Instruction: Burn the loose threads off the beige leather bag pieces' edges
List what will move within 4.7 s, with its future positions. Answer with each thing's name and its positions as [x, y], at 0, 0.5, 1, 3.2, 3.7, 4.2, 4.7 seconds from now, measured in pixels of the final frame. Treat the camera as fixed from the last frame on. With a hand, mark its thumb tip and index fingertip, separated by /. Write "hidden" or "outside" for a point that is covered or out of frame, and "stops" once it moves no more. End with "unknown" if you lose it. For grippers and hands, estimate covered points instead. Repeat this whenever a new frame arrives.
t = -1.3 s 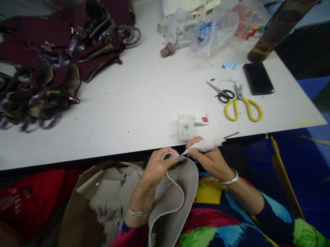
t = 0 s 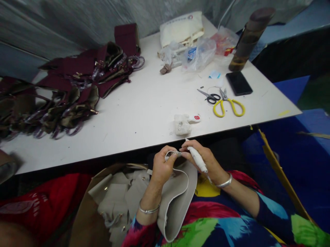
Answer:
white tape-wrapped tool with metal tips: [197, 159] [187, 161] [194, 163] [240, 98] [215, 104] [202, 108] [202, 108]
black-handled scissors: [210, 97] [210, 97] [210, 97] [210, 97] [210, 97] [210, 97] [210, 90]
left hand: [177, 154]/[177, 154] [176, 158]/[172, 147] [165, 161]/[172, 149] unknown
right hand: [182, 155]/[182, 149] [175, 158]/[174, 152] [179, 158]/[179, 155] [242, 99]/[238, 84] [212, 106]/[212, 97] [215, 99]/[215, 95] [212, 94]/[212, 89]

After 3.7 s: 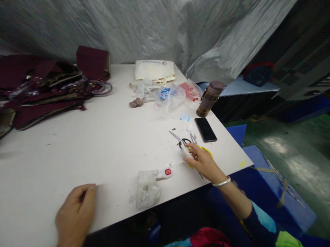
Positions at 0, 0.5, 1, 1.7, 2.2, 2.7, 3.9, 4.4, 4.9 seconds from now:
white tape-wrapped tool with metal tips: [188, 154] [175, 157] stops
black-handled scissors: [180, 141] [180, 141] [183, 135] [186, 191] [184, 181] [167, 214] outside outside outside
left hand: [92, 188]/[93, 189] [93, 186]/[93, 188] [94, 187]/[93, 187] [150, 208]/[142, 172] [153, 202]/[141, 175] outside/[160, 236] outside outside outside
right hand: [185, 157]/[184, 146] [187, 147]/[187, 142] [184, 140]/[184, 134] [184, 206]/[182, 185] [175, 194]/[180, 182] [173, 227]/[165, 205] outside outside outside

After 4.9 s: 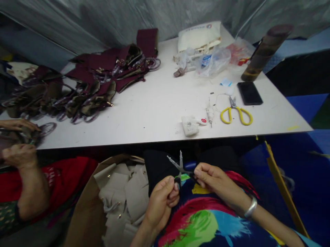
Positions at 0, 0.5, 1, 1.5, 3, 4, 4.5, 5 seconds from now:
black-handled scissors: [182, 172] [180, 160] [180, 152] [194, 146] [213, 133] [213, 131] [211, 128] [211, 129]
left hand: [177, 177]/[176, 189] [178, 169]/[179, 179] [180, 161]/[182, 173] [190, 159]/[193, 161] [191, 138]/[184, 113] stops
right hand: [193, 169]/[200, 181] [196, 158]/[198, 150] [186, 164]/[185, 155] [188, 155]/[187, 148] [221, 136]/[225, 132] [220, 135]/[225, 129] [220, 131]/[222, 126] [220, 129]/[222, 127]

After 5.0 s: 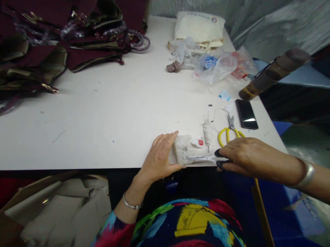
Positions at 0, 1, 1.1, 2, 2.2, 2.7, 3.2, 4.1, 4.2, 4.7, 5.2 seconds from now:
black-handled scissors: [211, 159] [210, 159] [210, 159] [216, 164] [216, 164] [215, 162] [213, 163] [209, 162] [208, 162] [209, 148] [223, 151]
right hand: [224, 162]/[226, 160] [222, 164]/[226, 163] [221, 163]/[227, 163] [224, 173]/[232, 164] [223, 174]/[232, 166] [223, 173]/[232, 167] [218, 173]/[233, 168] [220, 164]/[226, 166] [219, 165]/[225, 167] [209, 158]/[224, 161] [229, 155]/[217, 168]

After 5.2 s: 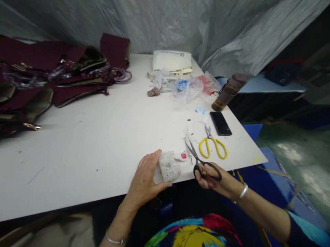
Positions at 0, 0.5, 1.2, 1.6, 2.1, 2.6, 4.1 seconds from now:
white tape-wrapped tool with metal tips: [188, 145] [188, 145] [188, 145] [188, 145] [188, 145] [188, 145] [219, 143]
black-handled scissors: [199, 162] [200, 165] [239, 146] [238, 147] [239, 149] [238, 152] [250, 154]
left hand: [170, 183]/[162, 152] [168, 179]/[162, 153] [167, 176]/[160, 151] [166, 175]/[159, 151] [165, 175]/[161, 153] [163, 177]/[160, 153] [162, 173]/[155, 153]
right hand: [203, 166]/[198, 179] [196, 177]/[195, 175] [242, 154]/[246, 148] [243, 156]/[244, 147] [245, 157]/[241, 150] [246, 157]/[240, 150] [211, 145]/[208, 137]

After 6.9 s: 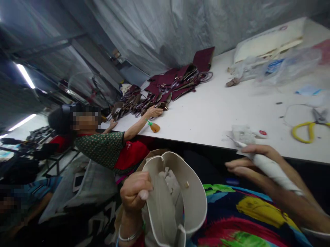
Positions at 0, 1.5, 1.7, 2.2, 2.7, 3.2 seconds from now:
white tape-wrapped tool with metal tips: hidden [250, 161] [254, 166] [245, 164] [301, 150] [275, 136]
beige leather bag piece: [174, 200] [233, 191] [221, 190] [228, 183] [238, 172] [239, 166]
left hand: [146, 196]/[153, 194] [173, 185]/[189, 187] [206, 152]/[213, 144] [229, 160]/[229, 156] [243, 153]/[234, 159] [241, 148]/[234, 156]

